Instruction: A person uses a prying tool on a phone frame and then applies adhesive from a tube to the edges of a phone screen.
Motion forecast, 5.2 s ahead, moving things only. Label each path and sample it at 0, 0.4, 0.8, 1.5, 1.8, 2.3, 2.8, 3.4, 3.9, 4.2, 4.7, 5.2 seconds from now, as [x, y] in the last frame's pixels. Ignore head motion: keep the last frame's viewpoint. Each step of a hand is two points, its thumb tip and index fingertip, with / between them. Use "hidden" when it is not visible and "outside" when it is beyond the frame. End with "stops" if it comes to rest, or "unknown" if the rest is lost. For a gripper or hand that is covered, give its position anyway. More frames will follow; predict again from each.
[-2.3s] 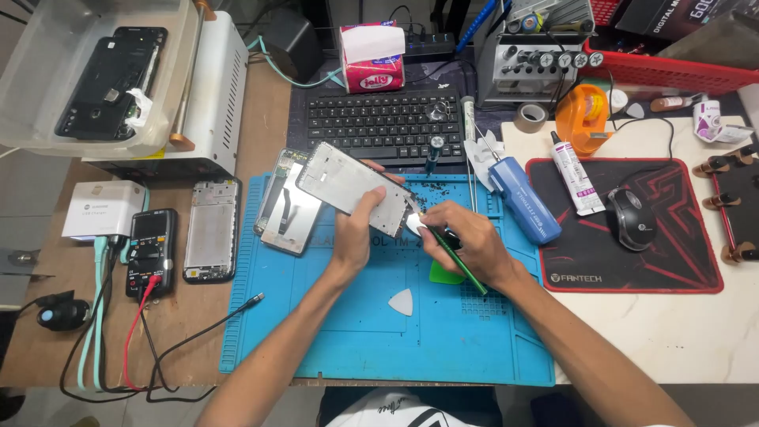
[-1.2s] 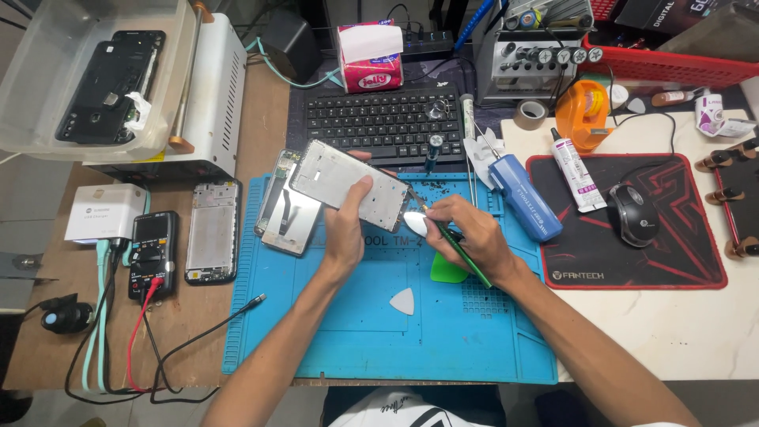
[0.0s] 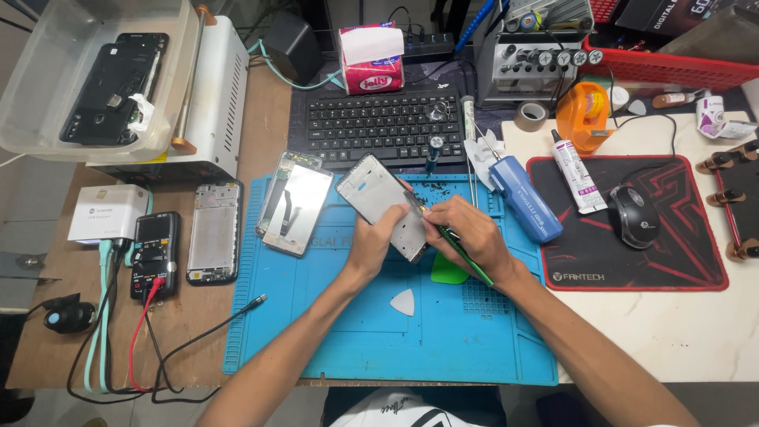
right hand: [421, 222]/[424, 223] [421, 219]/[425, 220] [421, 219]/[422, 222] [419, 221]/[420, 224] [421, 218]/[422, 220] [418, 220]/[418, 220] [427, 214]/[429, 208] [420, 224]/[422, 218] [421, 220]/[424, 219] [420, 220]/[423, 224] [425, 219]/[428, 216] [421, 220]/[423, 219]

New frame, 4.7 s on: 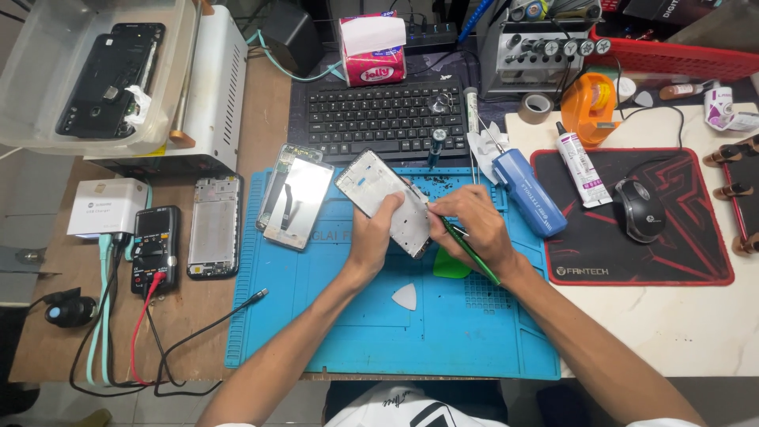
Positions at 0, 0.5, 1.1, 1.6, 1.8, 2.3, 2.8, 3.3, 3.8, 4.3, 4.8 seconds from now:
left hand: [413, 194]/[400, 175] [415, 197]/[405, 176] [414, 197]/[406, 180] [416, 198]/[407, 180] [415, 201]/[408, 181] [412, 202]/[409, 180] [415, 206]/[409, 183] [416, 209]/[414, 188] [415, 207]/[402, 179] [407, 207]/[398, 179] [411, 205]/[405, 189]

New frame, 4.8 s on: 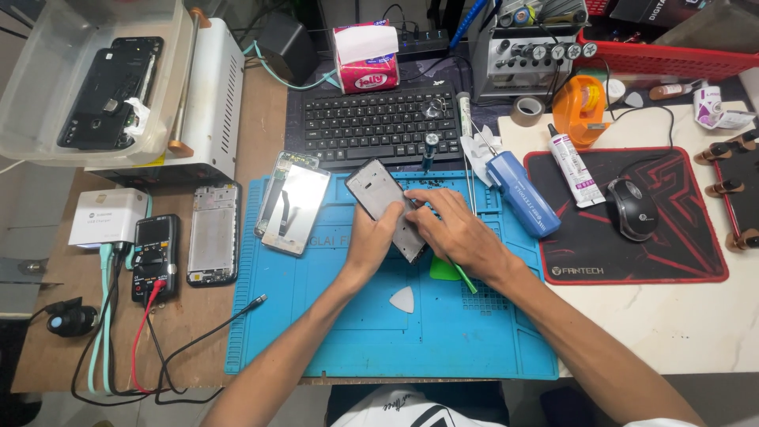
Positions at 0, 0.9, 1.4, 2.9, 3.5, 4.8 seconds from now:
left hand: [405, 208]/[400, 192] [409, 209]/[394, 178] [411, 208]/[396, 177] [409, 200]/[397, 181] [410, 200]/[401, 187] [407, 209]/[397, 180]

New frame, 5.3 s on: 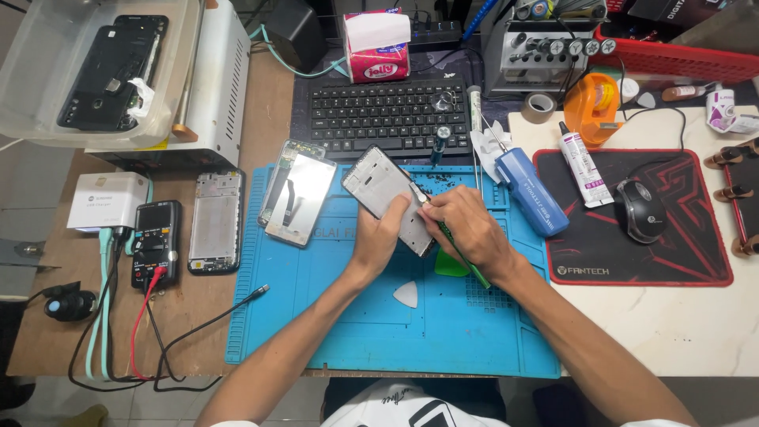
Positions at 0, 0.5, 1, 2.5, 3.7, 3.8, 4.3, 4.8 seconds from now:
silver phone frame with black rim: [389, 202] [409, 214] [404, 211] [411, 206] [389, 197] stops
green-handled prying knife: [454, 243] [471, 218] [474, 221] [473, 221] [452, 241] stops
left hand: [412, 200]/[408, 175] [420, 216]/[415, 189] [421, 208]/[429, 191] [412, 202]/[426, 180] [403, 177]/[409, 166] [401, 177]/[406, 164] [399, 177]/[407, 159] [402, 182]/[399, 168]
right hand: [424, 212]/[429, 215] [450, 189]/[451, 188] [424, 199]/[422, 195] [448, 198]/[452, 201] [422, 214]/[423, 215] stops

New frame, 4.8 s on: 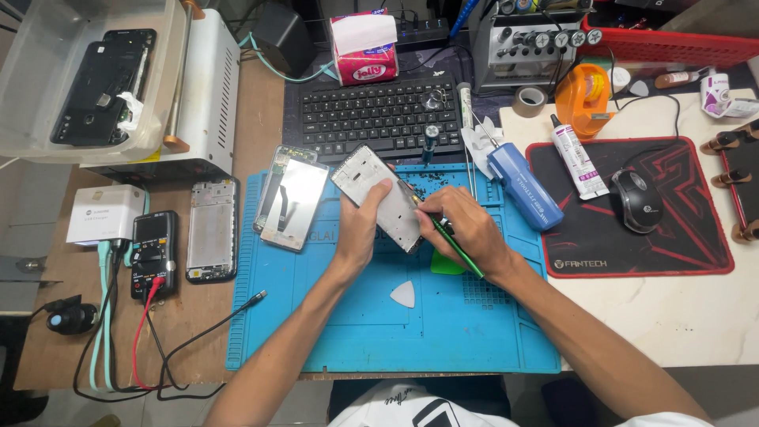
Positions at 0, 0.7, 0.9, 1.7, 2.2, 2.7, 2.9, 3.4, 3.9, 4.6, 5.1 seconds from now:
silver phone frame with black rim: [378, 198] [390, 210] [380, 202] [373, 201] [377, 201] [385, 191] [388, 168] [383, 182] [386, 189] stops
green-handled prying knife: [447, 237] [449, 240] [447, 240] [446, 241] [449, 238] [457, 232] [458, 230] [452, 239] [454, 233] [462, 234] [468, 232]
left hand: [393, 182]/[391, 168] [407, 198]/[403, 179] [398, 191]/[386, 168] [396, 185]/[383, 164] [396, 186]/[386, 167] [405, 177]/[394, 162] [411, 152]/[397, 139] [401, 156]/[400, 148] [402, 174]/[401, 165] [414, 168]/[417, 167] [412, 165]/[412, 166]
right hand: [416, 212]/[420, 211] [415, 212]/[421, 213] [416, 215]/[424, 215] [415, 215]/[422, 218] [416, 214]/[420, 214] [426, 202]/[431, 203] [431, 201]/[434, 201] [422, 213]/[425, 208] [427, 207]/[429, 202] [432, 206]/[436, 205] [434, 203]/[443, 202]

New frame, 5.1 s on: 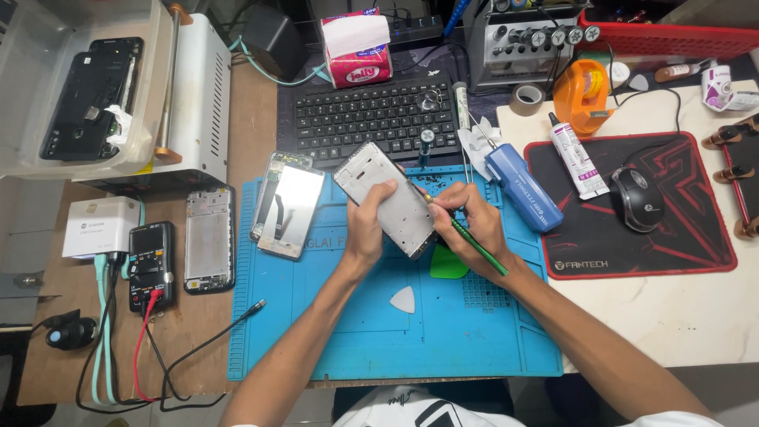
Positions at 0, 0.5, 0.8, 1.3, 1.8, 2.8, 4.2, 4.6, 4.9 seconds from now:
left hand: [409, 173]/[408, 173] [410, 177]/[407, 173] [408, 186]/[403, 178] [397, 184]/[397, 181] [398, 190]/[400, 202] [402, 191]/[401, 201] [408, 182]/[406, 170] [403, 185]/[400, 174] [402, 184]/[399, 174]
right hand: [432, 208]/[442, 207] [423, 212]/[428, 211] [432, 210]/[435, 206] [423, 210]/[427, 209] stops

